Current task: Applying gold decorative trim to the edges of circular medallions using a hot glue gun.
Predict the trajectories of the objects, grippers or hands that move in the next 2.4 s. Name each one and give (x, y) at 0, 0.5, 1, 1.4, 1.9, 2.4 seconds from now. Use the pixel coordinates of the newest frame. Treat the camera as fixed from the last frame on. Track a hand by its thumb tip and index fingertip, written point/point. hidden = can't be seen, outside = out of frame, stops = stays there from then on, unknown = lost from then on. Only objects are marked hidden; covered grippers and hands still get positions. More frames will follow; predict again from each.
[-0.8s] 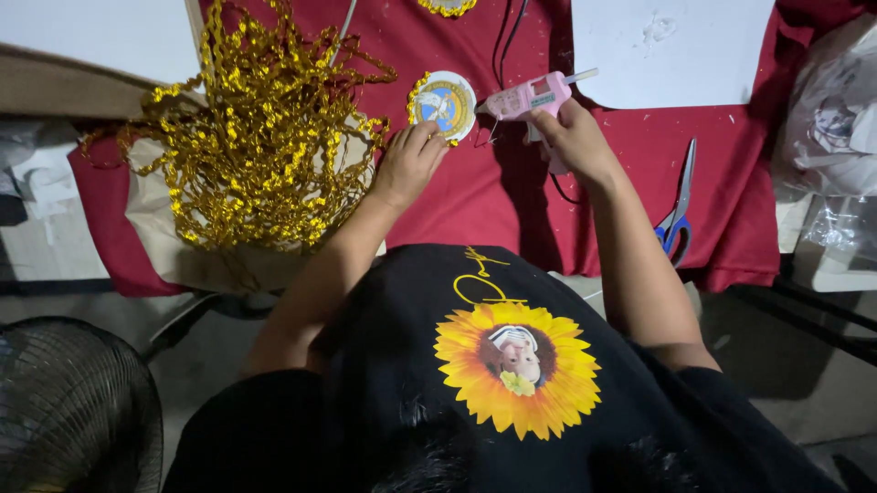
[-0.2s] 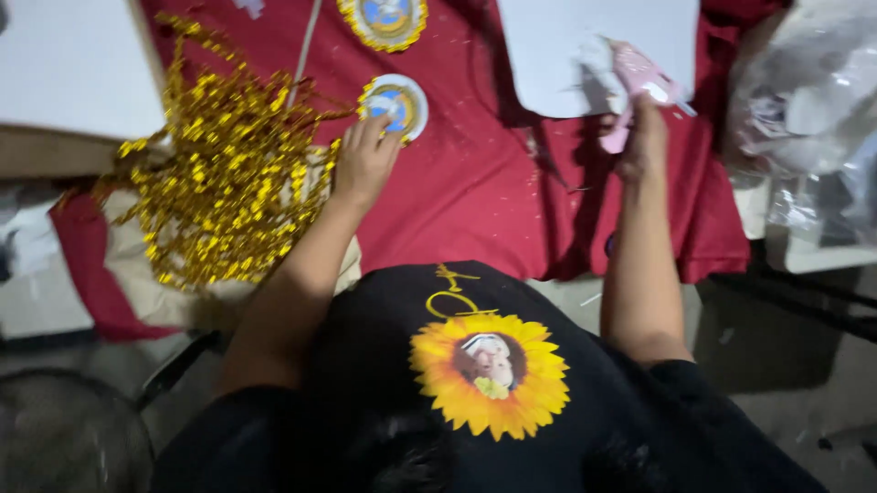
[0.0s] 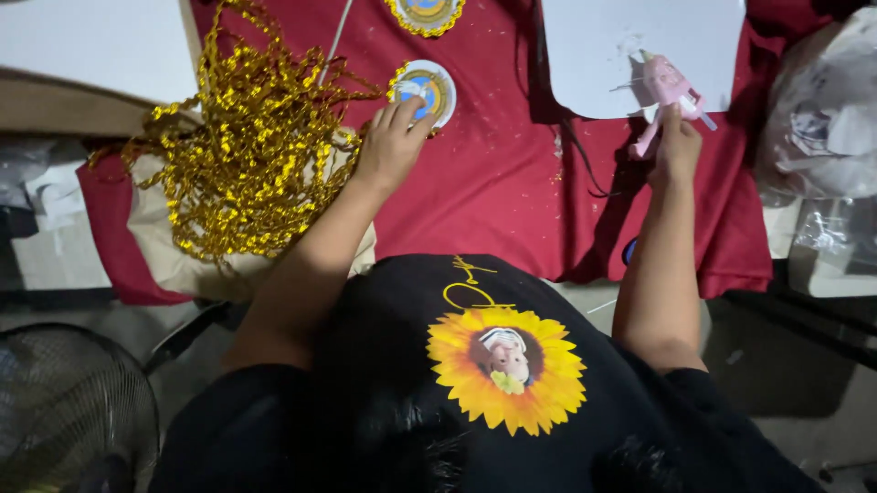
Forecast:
gold sequin trim strand: (362, 133) (357, 134) (409, 152) (410, 140) (417, 139) (414, 134)
left hand: (425, 129)/(429, 117) (422, 145)/(420, 122) (435, 185)/(430, 169) (439, 187)/(429, 148) (441, 173)/(431, 151) (427, 163)/(432, 140)
right hand: (677, 104)/(657, 117) (466, 151)/(479, 131) (447, 148)/(445, 134) (455, 153)/(450, 138) (463, 139)/(459, 128) (465, 127)/(459, 117)

